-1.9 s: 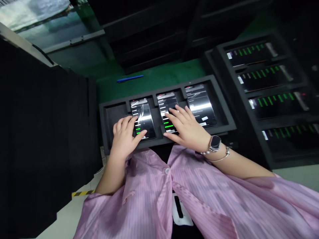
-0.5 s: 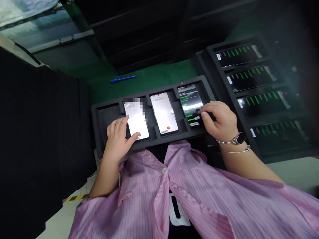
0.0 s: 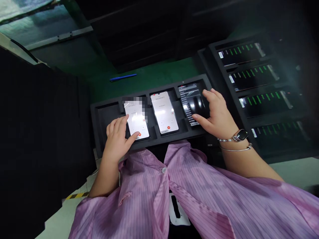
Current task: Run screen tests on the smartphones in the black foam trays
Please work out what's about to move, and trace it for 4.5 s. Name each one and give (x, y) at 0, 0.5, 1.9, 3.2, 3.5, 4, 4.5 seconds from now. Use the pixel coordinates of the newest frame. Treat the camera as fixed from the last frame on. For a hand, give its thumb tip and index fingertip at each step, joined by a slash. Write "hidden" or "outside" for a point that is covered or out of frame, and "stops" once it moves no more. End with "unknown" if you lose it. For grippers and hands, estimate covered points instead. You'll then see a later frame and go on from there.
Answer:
left hand: (137, 132)/(127, 116) (137, 132)/(128, 116) (144, 138)/(133, 116) (141, 135)/(131, 115) (139, 132)/(127, 112) stops
right hand: (191, 116)/(200, 91) (191, 116)/(201, 92) (205, 123)/(218, 104) (204, 124)/(207, 107) (199, 117)/(199, 106) (196, 119)/(197, 101) (200, 128)/(212, 105)

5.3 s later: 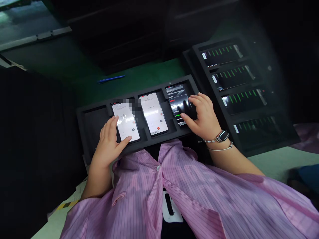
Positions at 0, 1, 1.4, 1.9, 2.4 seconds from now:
right hand: (182, 115)/(187, 99) (181, 123)/(185, 106) (190, 123)/(194, 110) (190, 120)/(193, 110) (191, 120)/(201, 103)

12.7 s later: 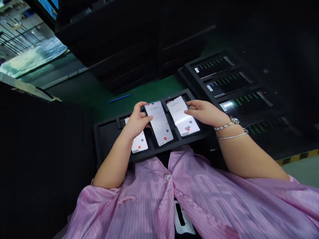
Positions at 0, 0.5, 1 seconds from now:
left hand: (154, 116)/(147, 104) (139, 138)/(136, 126) (145, 154)/(141, 143)
right hand: (182, 113)/(183, 106) (188, 108)/(185, 108) (189, 122)/(191, 101)

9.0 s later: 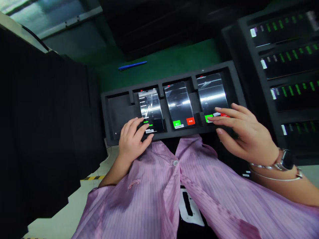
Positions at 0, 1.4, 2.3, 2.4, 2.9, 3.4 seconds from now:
left hand: (150, 133)/(148, 126) (148, 194)/(153, 167) (151, 135)/(142, 112) (150, 135)/(142, 115) (149, 130)/(145, 118) (149, 129)/(144, 115)
right hand: (216, 130)/(209, 125) (225, 171)/(211, 141) (201, 122)/(200, 100) (195, 129)/(191, 110) (175, 134)/(175, 118) (203, 124)/(207, 105)

